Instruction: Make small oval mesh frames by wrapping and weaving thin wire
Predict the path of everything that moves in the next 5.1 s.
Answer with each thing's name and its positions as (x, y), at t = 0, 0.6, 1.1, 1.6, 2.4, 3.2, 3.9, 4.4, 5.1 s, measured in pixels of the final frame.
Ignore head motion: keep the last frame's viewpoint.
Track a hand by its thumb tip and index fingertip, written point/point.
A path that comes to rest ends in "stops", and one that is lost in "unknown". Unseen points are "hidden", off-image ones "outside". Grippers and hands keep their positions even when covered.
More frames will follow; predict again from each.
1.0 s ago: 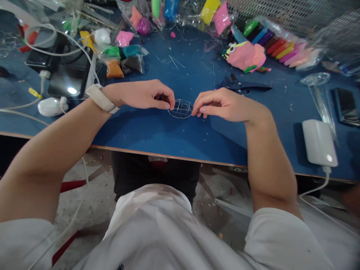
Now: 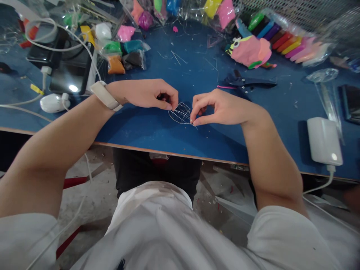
oval wire mesh frame: (181, 113) (175, 111) (176, 99) (173, 102) (172, 103) (173, 102) (181, 98) stops
left hand: (173, 111)/(173, 112) (173, 107)/(171, 109) (169, 98)/(167, 101) (162, 99)/(163, 102) (163, 101)/(163, 103) (164, 100)/(164, 101) (169, 98)/(170, 101) stops
right hand: (189, 126)/(191, 125) (175, 122)/(180, 121) (184, 105)/(185, 107) (184, 106)/(182, 108) (183, 110)/(179, 111) (185, 107)/(183, 111) (193, 103)/(190, 105) (193, 103)/(186, 108) (189, 103)/(187, 107)

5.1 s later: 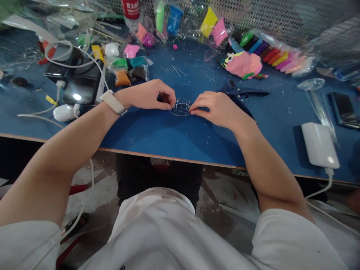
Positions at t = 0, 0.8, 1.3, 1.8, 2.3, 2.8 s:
short thin wire: hidden hidden (190, 109) (206, 100) hidden hidden
right hand: (190, 111)/(187, 115) (190, 110)/(187, 115) (192, 110)/(189, 114) (212, 101)/(216, 108) (202, 97)/(201, 96) (214, 91)/(216, 83)

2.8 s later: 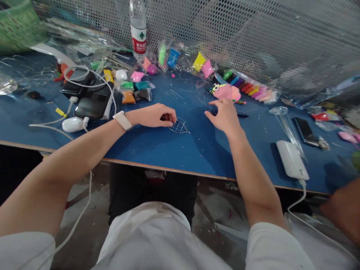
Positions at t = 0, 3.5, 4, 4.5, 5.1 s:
dark blue wire cutters: (237, 113) (249, 77) (242, 87) (244, 83) (240, 84)
right hand: (205, 112)/(206, 105) (222, 89)/(214, 87) (214, 94)/(207, 93) (220, 90)/(210, 87) (218, 95)/(199, 102)

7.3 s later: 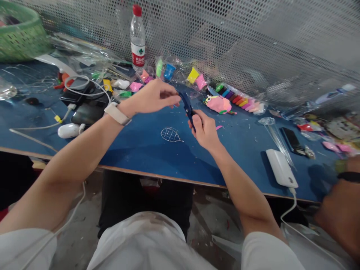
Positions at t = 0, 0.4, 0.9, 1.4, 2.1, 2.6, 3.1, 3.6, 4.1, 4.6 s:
dark blue wire cutters: (188, 109) (195, 112) (194, 113) (195, 113) (194, 114) (197, 118) (208, 112) (231, 121) stops
long thin wire: (175, 95) (183, 100) (183, 103) (184, 107) (183, 107) (183, 110) (167, 104) (176, 130) (182, 121) (167, 137)
left hand: (181, 101)/(177, 106) (183, 107)/(180, 102) (185, 105)/(172, 110) (186, 108)/(176, 115) (182, 108)/(176, 114) (180, 109)/(173, 116) (181, 88)/(179, 97) (203, 123)/(189, 125) (195, 124)/(184, 124) (198, 129)/(184, 125)
right hand: (193, 112)/(186, 118) (205, 108)/(187, 119) (204, 108)/(184, 121) (207, 106)/(189, 124) (210, 106)/(189, 125) (206, 108)/(188, 127) (205, 116)/(211, 113) (196, 115)/(193, 116) (191, 120)/(189, 120) (191, 118)/(191, 121)

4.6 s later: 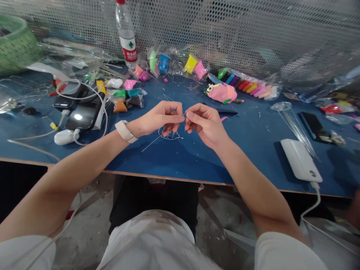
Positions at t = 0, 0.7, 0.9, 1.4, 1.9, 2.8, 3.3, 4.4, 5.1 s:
long thin wire: (160, 136) (160, 141) (163, 121) (173, 109) (178, 114) (185, 133) (179, 131) (173, 138) (171, 141)
small wire offcut: hidden (185, 125) (180, 145) hidden hidden hidden hidden hidden hidden
left hand: (193, 124)/(178, 121) (193, 121)/(179, 122) (182, 99)/(171, 105) (182, 96)/(169, 105) (179, 117)/(176, 115) (166, 132)/(163, 133) (165, 129)/(169, 129) (161, 136)/(163, 139) (156, 144)/(158, 146)
right hand: (184, 113)/(187, 115) (184, 112)/(188, 115) (178, 137)/(186, 132) (171, 160)/(184, 153) (182, 124)/(181, 130) (194, 138)/(196, 144) (185, 131)/(183, 136) (176, 143)/(177, 143) (183, 143)/(178, 144)

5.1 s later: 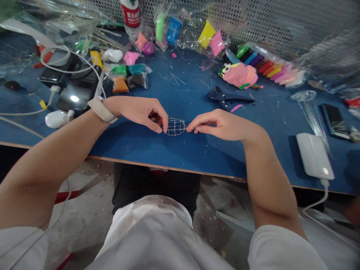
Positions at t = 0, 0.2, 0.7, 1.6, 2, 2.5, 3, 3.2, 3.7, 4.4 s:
oval wire mesh frame: (175, 127) (176, 127) (176, 128) (182, 117) (183, 112) (183, 111) (183, 112) (183, 111) (180, 114) (177, 115)
long thin wire: (179, 130) (178, 130) (180, 132) (181, 116) (169, 111) (172, 112) (180, 112) (181, 111) (180, 112) (177, 115)
left hand: (162, 132)/(164, 135) (162, 132)/(163, 136) (164, 130)/(163, 133) (181, 114)/(175, 123) (181, 109)/(178, 115) (181, 112)/(178, 115) (180, 111)/(176, 114) (180, 110)/(177, 112) (174, 111)/(173, 113) (169, 115)/(167, 116)
right hand: (193, 132)/(187, 133) (192, 133)/(186, 136) (191, 141)/(185, 142) (187, 120)/(190, 119) (187, 112)/(190, 112) (188, 115)/(191, 113) (186, 115)/(192, 113) (187, 111)/(190, 113) (187, 114)/(191, 117) (189, 118)/(191, 120)

